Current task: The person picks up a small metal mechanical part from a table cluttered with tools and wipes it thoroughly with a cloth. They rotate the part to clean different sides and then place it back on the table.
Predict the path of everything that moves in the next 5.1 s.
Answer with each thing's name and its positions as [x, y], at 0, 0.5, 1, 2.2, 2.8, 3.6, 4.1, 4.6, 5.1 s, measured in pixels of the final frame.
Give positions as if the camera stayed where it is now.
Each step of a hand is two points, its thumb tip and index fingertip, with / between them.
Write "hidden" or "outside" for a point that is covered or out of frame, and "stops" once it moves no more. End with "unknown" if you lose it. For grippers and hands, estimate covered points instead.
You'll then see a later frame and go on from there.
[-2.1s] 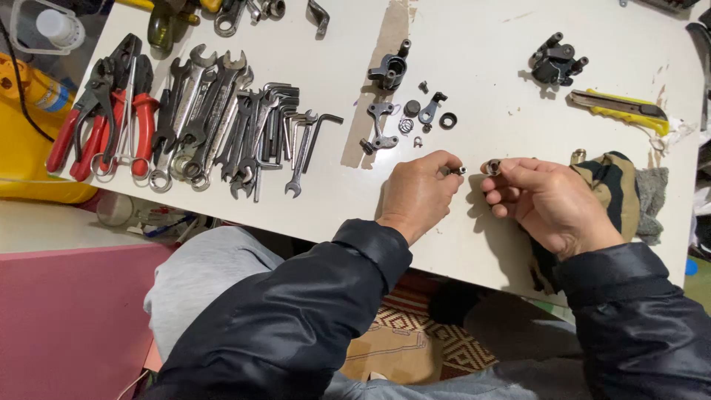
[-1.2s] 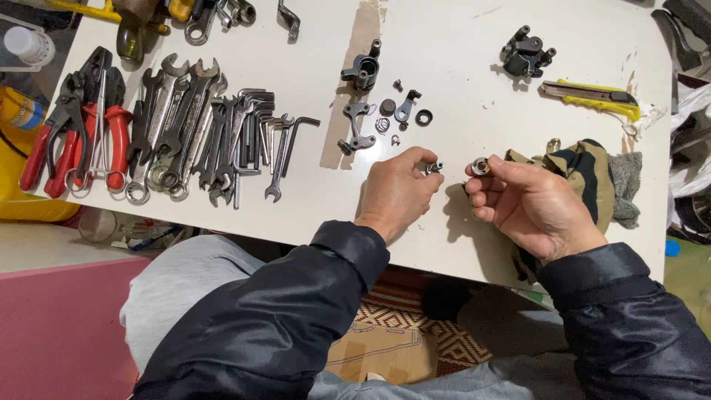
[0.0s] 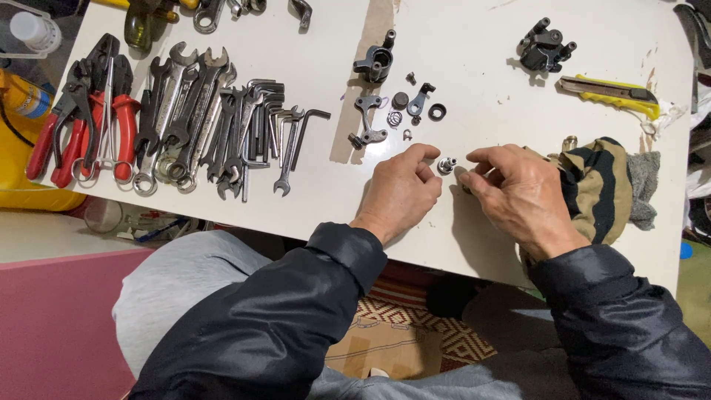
small metal piston with stem: [446, 166] [446, 165] [445, 166] [458, 164] [451, 164] [458, 160] [473, 160] hidden hidden
tan and black camouflage cloth: [589, 189] [589, 189] [589, 189] [589, 189] [589, 189] [589, 189] [589, 189] [589, 189] [566, 215]
left hand: [432, 181]/[433, 154] [435, 182]/[436, 155] [434, 180]/[436, 154] [443, 129]/[475, 143] [445, 130]/[473, 145] [448, 128]/[477, 144] [450, 153]/[450, 137] [417, 135]/[426, 136] [420, 138]/[430, 140]
right hand: [468, 169]/[470, 157] [457, 165]/[454, 154] [457, 164]/[452, 157] [472, 166]/[475, 164] [467, 165]/[466, 165] [468, 162]/[476, 161] [477, 168]/[488, 160] [450, 168]/[455, 167] [518, 186]/[533, 156]

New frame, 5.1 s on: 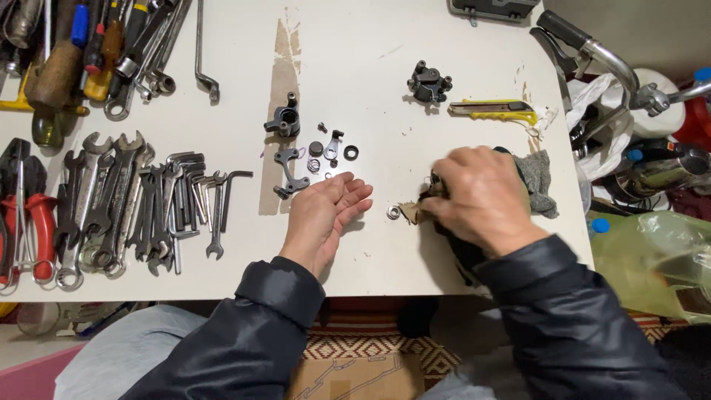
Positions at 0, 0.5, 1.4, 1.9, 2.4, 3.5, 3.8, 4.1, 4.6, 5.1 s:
left hand: [337, 178]/[349, 177] [334, 173]/[344, 176] [302, 122]/[313, 120] [344, 125]/[355, 136] [336, 157]/[349, 161] [349, 150]/[339, 153] [350, 150]/[338, 154] [358, 145]/[347, 153] [340, 136]/[349, 153] [355, 144]/[348, 161]
right hand: [430, 204]/[435, 175] [467, 192]/[472, 188] [472, 165]/[487, 146] [453, 172]/[472, 149] [450, 181]/[455, 155] [446, 191]/[449, 162] [444, 194]/[447, 165] [437, 196]/[444, 168] [432, 200]/[437, 167] [430, 201]/[434, 166]

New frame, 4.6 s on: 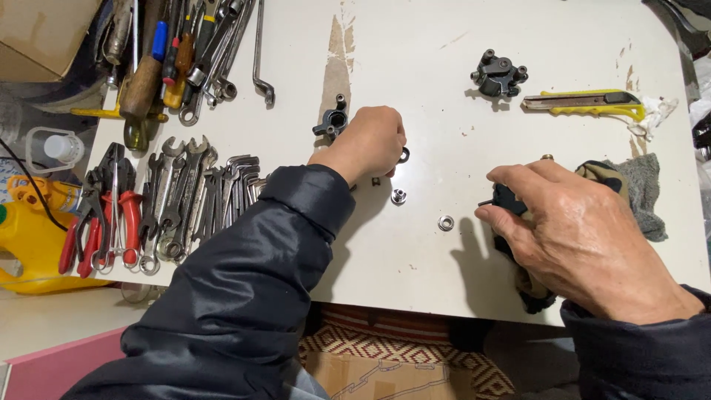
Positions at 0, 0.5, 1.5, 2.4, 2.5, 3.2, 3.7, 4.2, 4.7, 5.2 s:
small metal piston with stem: [398, 197] [398, 197] [398, 197] [398, 197] [398, 197] [401, 195] [409, 196] [421, 198] [435, 213] [438, 219]
tan and black camouflage cloth: [529, 244] [529, 244] [529, 244] [529, 244] [529, 244] [529, 244] [563, 255] [550, 256] [564, 270] [542, 288]
left hand: [389, 139]/[399, 157] [405, 147]/[396, 166] [395, 149]/[396, 149] [404, 113]/[397, 126] [397, 116]/[392, 134] [400, 209]/[396, 189] [390, 192]/[388, 186] [404, 204]/[405, 204] [417, 211]/[415, 217] [425, 216]/[431, 215]
right hand: [487, 216]/[496, 178] [485, 218]/[492, 177] [480, 221]/[485, 183] [505, 203]/[514, 197] [505, 209]/[521, 201] [441, 231]/[447, 215] [479, 209]/[488, 188] [557, 219]/[557, 201] [594, 226]/[599, 201] [438, 241]/[433, 206]

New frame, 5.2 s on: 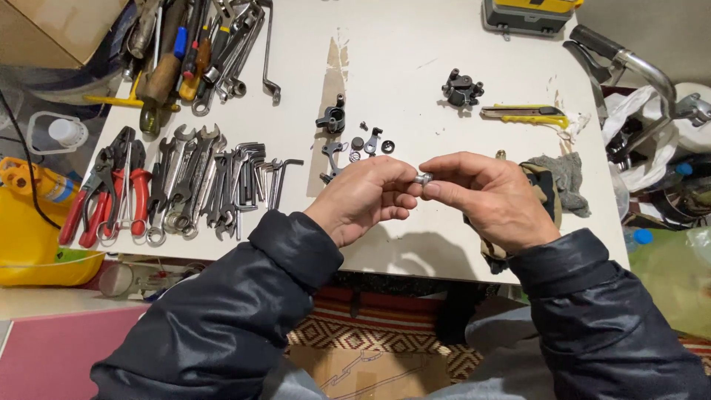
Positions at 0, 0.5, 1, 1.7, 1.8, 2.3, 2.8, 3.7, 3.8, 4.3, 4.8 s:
small metal piston with stem: [423, 178] [435, 159] [430, 148] [437, 147] [435, 146] [441, 151] hidden hidden hidden hidden hidden
tan and black camouflage cloth: [522, 206] [522, 206] [522, 206] [522, 206] [500, 189] [520, 190] [500, 166] [505, 148] [503, 149] [482, 150] [496, 163]
left hand: [415, 172]/[418, 176] [424, 152]/[431, 162] [422, 130]/[434, 158] [429, 135]/[435, 149] [427, 135]/[435, 147] [437, 139]/[446, 156] [463, 174]/[470, 176] [481, 159]/[475, 171] [480, 159]/[478, 168] [464, 148]/[467, 161] [473, 163]/[475, 169]
right hand: [426, 188]/[421, 164] [432, 164]/[435, 146] [441, 165]/[443, 153] [462, 168]/[465, 158] [488, 170]/[499, 152] [553, 201]/[554, 184] [488, 189]/[486, 160] [495, 157]/[489, 155] [491, 154]/[492, 155] [511, 159]/[497, 142] [494, 162]/[488, 158]

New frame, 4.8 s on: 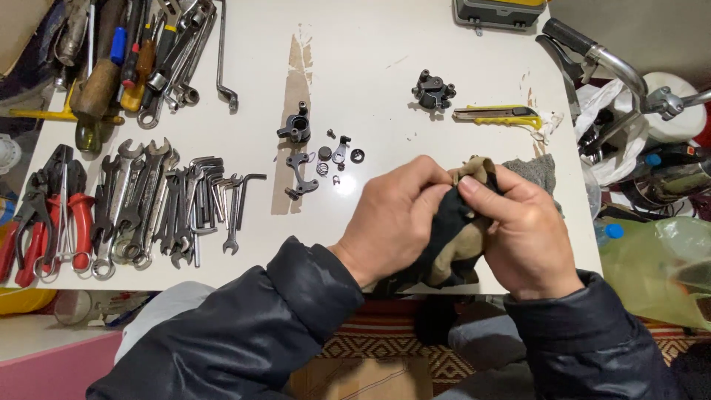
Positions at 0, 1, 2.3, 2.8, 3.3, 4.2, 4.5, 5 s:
small metal piston with stem: hidden [439, 177] hidden [446, 186] [444, 184] [440, 181] [445, 190] [448, 187]
tan and black camouflage cloth: [453, 230] [448, 224] [439, 234] [441, 231] [432, 234] [445, 225] [440, 233] [442, 230]
left hand: [441, 187]/[443, 193] [429, 175]/[448, 169] [442, 186]/[444, 190] [440, 176]/[439, 195] [435, 170]/[437, 192] [433, 179]/[446, 179] [440, 190]/[443, 184] [441, 184]/[447, 178]
right hand: [463, 184]/[457, 180] [477, 176]/[486, 163] [467, 176]/[465, 177] [476, 167]/[471, 157] [460, 184]/[457, 176] [482, 172]/[478, 157] [463, 176]/[461, 170] [470, 170]/[470, 157]

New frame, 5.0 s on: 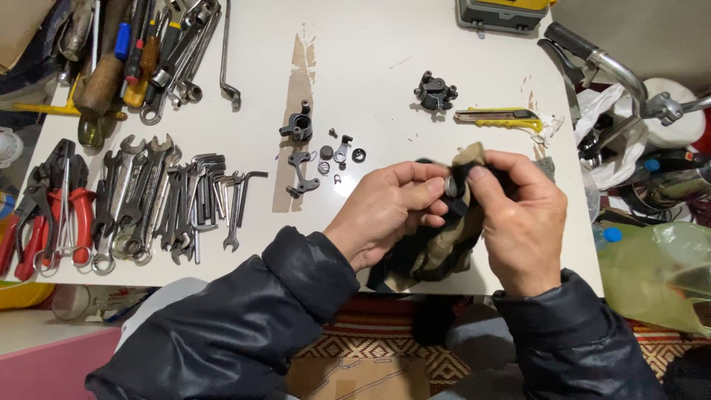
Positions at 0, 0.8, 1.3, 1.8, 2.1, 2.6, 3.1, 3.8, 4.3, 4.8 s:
small metal piston with stem: [450, 187] hidden hidden hidden hidden hidden [434, 173] hidden hidden hidden
tan and black camouflage cloth: [444, 229] [436, 235] [428, 237] [430, 239] [430, 239] [426, 242] [428, 236] [438, 238] [453, 237] [442, 244]
left hand: [444, 184]/[449, 178] [440, 186]/[440, 186] [433, 184]/[439, 181] [436, 180]/[439, 183] [436, 179]/[440, 186] [430, 173]/[436, 183] [428, 161]/[428, 182] [443, 188]/[448, 191] [439, 196]/[437, 210] [437, 198]/[440, 211]
right hand: [473, 169]/[474, 157] [459, 192]/[459, 175] [456, 194]/[449, 181] [456, 190]/[453, 180] [455, 192]/[454, 182] [450, 188]/[449, 182] [464, 185]/[458, 174] [464, 194]/[457, 174] [463, 191]/[458, 181] [456, 205]/[445, 188]

